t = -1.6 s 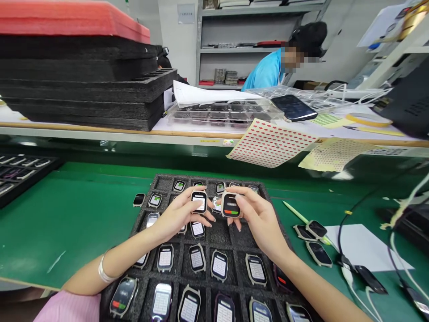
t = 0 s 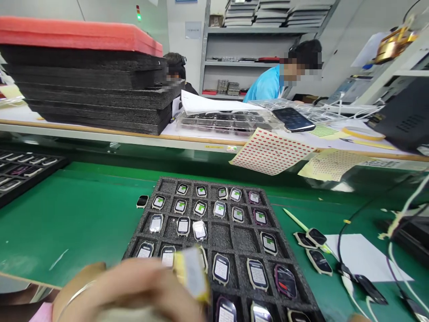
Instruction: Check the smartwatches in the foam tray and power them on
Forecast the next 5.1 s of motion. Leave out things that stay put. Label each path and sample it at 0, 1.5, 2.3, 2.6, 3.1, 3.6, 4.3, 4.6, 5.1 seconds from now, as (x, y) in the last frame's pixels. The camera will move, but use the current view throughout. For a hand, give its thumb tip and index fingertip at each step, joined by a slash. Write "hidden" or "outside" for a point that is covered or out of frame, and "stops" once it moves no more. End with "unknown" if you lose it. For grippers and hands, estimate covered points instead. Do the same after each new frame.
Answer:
silver smartwatch: hidden (204, 207) (203, 207) (202, 204) (199, 204) (201, 204) (231, 231) (228, 237) (223, 236)
silver smartwatch: hidden (260, 210) (233, 206) (232, 207) (232, 211) (232, 211) (246, 231) (248, 238) hidden

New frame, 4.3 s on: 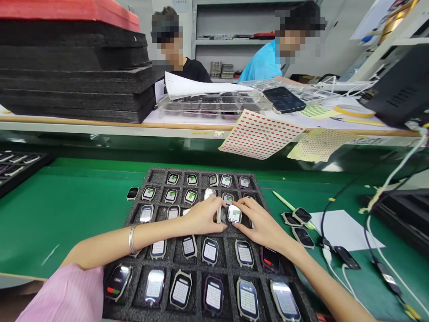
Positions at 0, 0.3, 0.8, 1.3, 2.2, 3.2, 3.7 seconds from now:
silver smartwatch: (220, 215) (217, 221) (213, 220) (207, 219) stops
silver smartwatch: (174, 213) (174, 213) (173, 212) (171, 203) (181, 181) (180, 189) (179, 192)
silver smartwatch: (190, 217) (190, 217) (187, 214) (188, 203) (205, 187) (206, 192) (208, 197)
left hand: (226, 226)/(225, 207) (221, 230)/(220, 215) (173, 218)/(179, 208) (173, 212)/(175, 197) (182, 193)/(189, 178) (182, 188)/(186, 171) (182, 197)/(189, 174)
right hand: (236, 220)/(229, 204) (238, 227)/(231, 213) (199, 221)/(193, 213) (190, 216)/(186, 197) (208, 184)/(204, 176) (210, 188)/(205, 177) (210, 192)/(206, 181)

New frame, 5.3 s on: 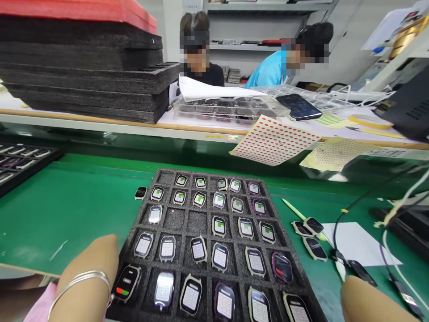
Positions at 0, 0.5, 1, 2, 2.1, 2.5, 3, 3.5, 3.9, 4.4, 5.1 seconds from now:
silver smartwatch: hidden hidden hidden (197, 201) (197, 201) (196, 200) (193, 199) (192, 199) (184, 203) (179, 214) (175, 216)
silver smartwatch: hidden hidden (225, 194) (226, 199) (226, 199) (224, 197) (225, 202) (220, 201) (213, 205) (198, 217) (192, 216)

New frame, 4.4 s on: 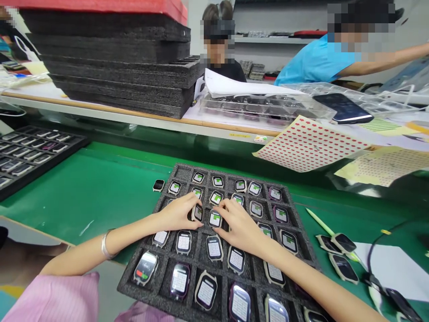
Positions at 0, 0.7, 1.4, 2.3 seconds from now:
silver smartwatch: (160, 238) (160, 238) (162, 231) (191, 176)
silver smartwatch: hidden hidden (163, 205) (219, 202)
left hand: (200, 223)/(202, 206) (198, 225)/(197, 208) (152, 241)/(158, 231) (195, 193)/(193, 169)
right hand: (217, 225)/(211, 210) (211, 217)/(203, 206) (170, 211)/(172, 204) (219, 215)/(217, 186)

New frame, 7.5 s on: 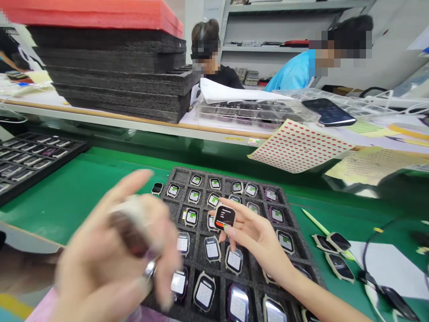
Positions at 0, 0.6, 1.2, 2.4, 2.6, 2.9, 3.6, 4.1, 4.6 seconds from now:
silver smartwatch: (131, 231) (193, 205) (190, 204) (182, 210) (174, 223) (162, 232) hidden hidden hidden
silver smartwatch: (225, 217) (227, 215) (225, 217) (211, 215) (186, 205) (163, 208) (176, 192) stops
silver smartwatch: (182, 243) (182, 243) (182, 243) (182, 243) (182, 243) (182, 243) (182, 243) (190, 214) (219, 191)
silver smartwatch: (212, 249) (212, 249) (212, 249) (212, 249) (212, 249) (212, 249) (212, 249) (215, 219) (231, 217)
black foam tray of smartwatches: (224, 240) (224, 240) (224, 240) (224, 240) (224, 240) (224, 240) (222, 226) (226, 215) (226, 215)
left hand: (171, 244)/(167, 177) (194, 203)/(196, 178) (200, 215)/(194, 179) (187, 221)/(184, 183) (174, 241)/(171, 197) (159, 245)/(165, 224) (182, 231)/(185, 225) (186, 221)/(191, 209) (223, 207)/(223, 181)
right hand: (225, 225)/(220, 198) (227, 221)/(221, 197) (227, 224)/(221, 199) (209, 225)/(205, 198) (186, 214)/(179, 195) (161, 215)/(162, 198) (215, 291)/(215, 294) (216, 226)/(213, 213) (227, 232)/(218, 208)

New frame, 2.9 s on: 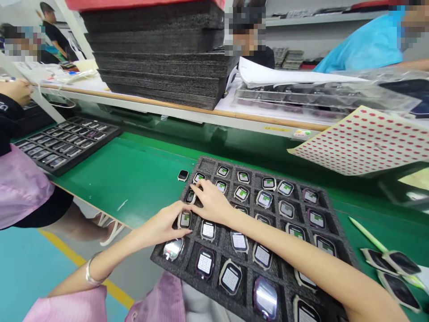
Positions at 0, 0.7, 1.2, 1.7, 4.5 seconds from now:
silver smartwatch: (185, 219) hidden hidden hidden (189, 198)
silver smartwatch: (191, 197) (206, 183) stops
silver smartwatch: (208, 229) (208, 229) (218, 207) (268, 187) hidden
silver smartwatch: (239, 240) (239, 240) (253, 216) (288, 217) hidden
black foam tray of smartwatches: (251, 232) (252, 224) (256, 213) stops
left hand: (189, 230)/(195, 212) (210, 222)/(214, 216) (212, 212)/(218, 201) (268, 205)/(269, 177) unknown
right hand: (190, 203)/(191, 187) (244, 285)/(242, 287) (245, 223)/(243, 209) (264, 231)/(253, 204) unknown

